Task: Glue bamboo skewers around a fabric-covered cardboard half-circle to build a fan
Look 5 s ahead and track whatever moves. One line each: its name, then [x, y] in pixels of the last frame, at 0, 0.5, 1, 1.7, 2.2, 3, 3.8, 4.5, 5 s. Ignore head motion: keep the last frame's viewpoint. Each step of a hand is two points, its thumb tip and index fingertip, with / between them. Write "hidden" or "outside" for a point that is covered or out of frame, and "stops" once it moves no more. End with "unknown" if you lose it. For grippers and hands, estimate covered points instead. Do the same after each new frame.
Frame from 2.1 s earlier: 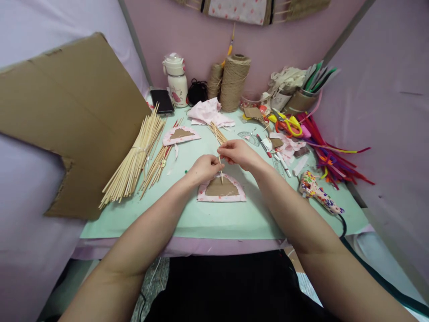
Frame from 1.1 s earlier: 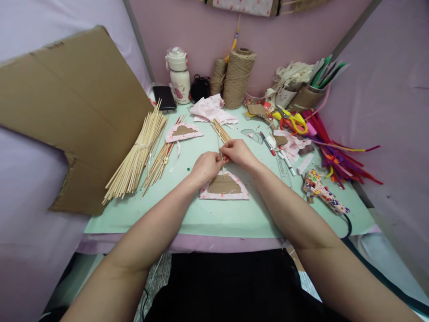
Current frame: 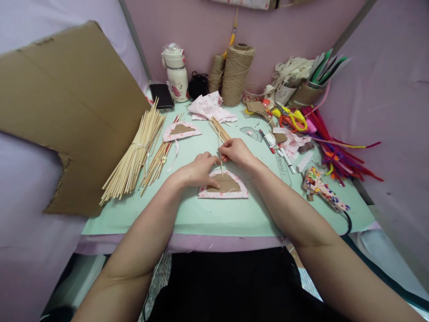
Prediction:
small bunch of loose bamboo skewers: [221, 131] [221, 131] [221, 131] [221, 131] [221, 131] [221, 131] [222, 131] [239, 137] [239, 137]
left hand: [219, 185]/[221, 165] [219, 188]/[218, 167] [218, 189]/[222, 164] [218, 188]/[219, 164] [218, 189]/[219, 165] [218, 188]/[219, 163] [218, 189]/[219, 162] [214, 184]/[219, 177] [215, 189]/[219, 185]
right hand: [219, 151]/[220, 153] [219, 152]/[220, 153] [220, 152]/[220, 155] [222, 148]/[224, 150] [228, 169]/[222, 163] [224, 172]/[218, 168] [233, 145]/[229, 145] [227, 167]/[222, 167] [223, 172]/[218, 171]

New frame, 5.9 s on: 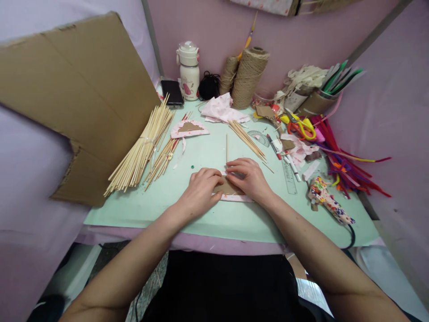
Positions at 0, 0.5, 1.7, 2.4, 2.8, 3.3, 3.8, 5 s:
left hand: [220, 191]/[223, 187] [220, 190]/[223, 186] [222, 157]/[232, 157] [222, 159]/[229, 161] [222, 159]/[229, 161] [221, 159]/[229, 161] [221, 159]/[228, 160] [213, 158]/[228, 160]
right hand: [227, 174]/[225, 174] [227, 173]/[225, 172] [236, 189]/[229, 179] [235, 189]/[228, 180] [235, 189]/[227, 180] [234, 189]/[227, 180] [233, 189]/[227, 181] [238, 188]/[230, 181]

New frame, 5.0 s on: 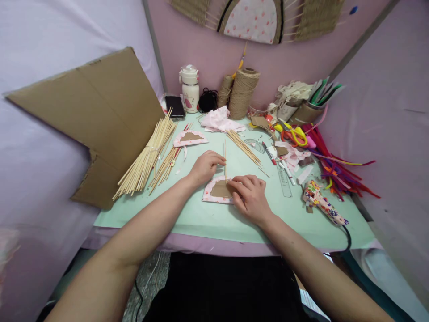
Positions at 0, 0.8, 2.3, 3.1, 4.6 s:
left hand: [213, 164]/[226, 166] [216, 166]/[227, 171] [217, 168]/[227, 173] [215, 169]/[227, 174] [217, 186]/[223, 164]
right hand: [235, 191]/[228, 185] [233, 192]/[225, 184] [231, 193]/[225, 184] [231, 191]/[225, 184] [237, 191]/[237, 173]

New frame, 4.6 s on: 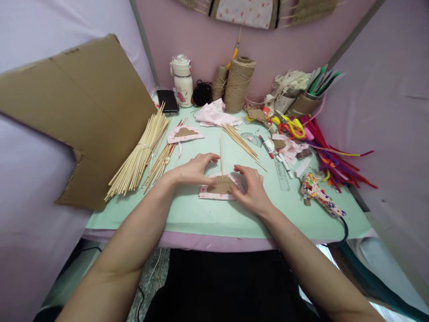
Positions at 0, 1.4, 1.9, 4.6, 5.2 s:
bamboo skewer: hidden hidden hidden [188, 163] [177, 182]
floral hot glue gun: [319, 195] [319, 195] [319, 195] [303, 187] [265, 197]
left hand: [214, 183]/[219, 160] [209, 200]/[219, 173] [208, 201]/[217, 173] [196, 157]/[192, 162] [193, 181]/[188, 183]
right hand: [234, 187]/[233, 168] [227, 198]/[228, 170] [225, 199]/[226, 169] [286, 195]/[277, 193] [262, 205]/[261, 220]

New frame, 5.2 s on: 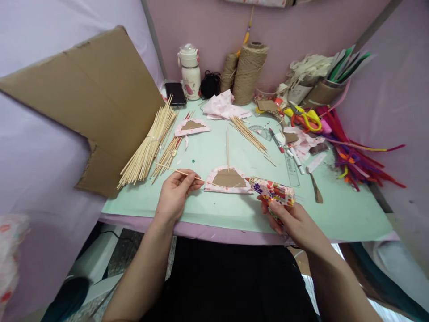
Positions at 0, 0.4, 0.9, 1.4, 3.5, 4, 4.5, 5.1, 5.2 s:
bamboo skewer: [182, 173] [188, 184] [186, 180] [205, 195] hidden [192, 207] [177, 193] stops
floral hot glue gun: [271, 191] [266, 195] [277, 192] [255, 187] [318, 181] [331, 188] [335, 192] stops
left hand: [198, 173]/[193, 174] [196, 180]/[187, 182] [190, 176]/[184, 178] [210, 195]/[208, 198] unknown
right hand: [268, 198]/[265, 214] [264, 202]/[261, 218] [270, 200]/[266, 213] [239, 194]/[242, 194] [313, 194]/[319, 179] [322, 192]/[332, 173] [229, 196]/[233, 165] stops

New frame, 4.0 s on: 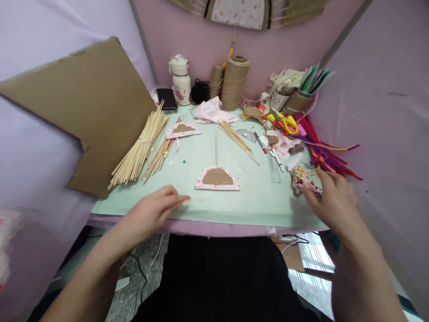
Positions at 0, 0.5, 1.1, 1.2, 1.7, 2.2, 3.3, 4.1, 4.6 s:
bamboo skewer: [182, 202] [169, 192] [168, 191] [168, 192] [172, 192] [174, 191] stops
left hand: [181, 204]/[191, 202] [166, 191]/[170, 192] [163, 190]/[168, 193] [164, 190]/[168, 193] [169, 190]/[172, 193] [178, 189]/[181, 192] [188, 188]/[190, 191] stops
right hand: [298, 185]/[305, 169] [217, 193]/[221, 164] [217, 191]/[221, 167] [217, 191]/[221, 167] [217, 191]/[221, 166] [217, 192]/[222, 166] [222, 190]/[220, 169] [222, 189]/[219, 169] [223, 186]/[220, 170]

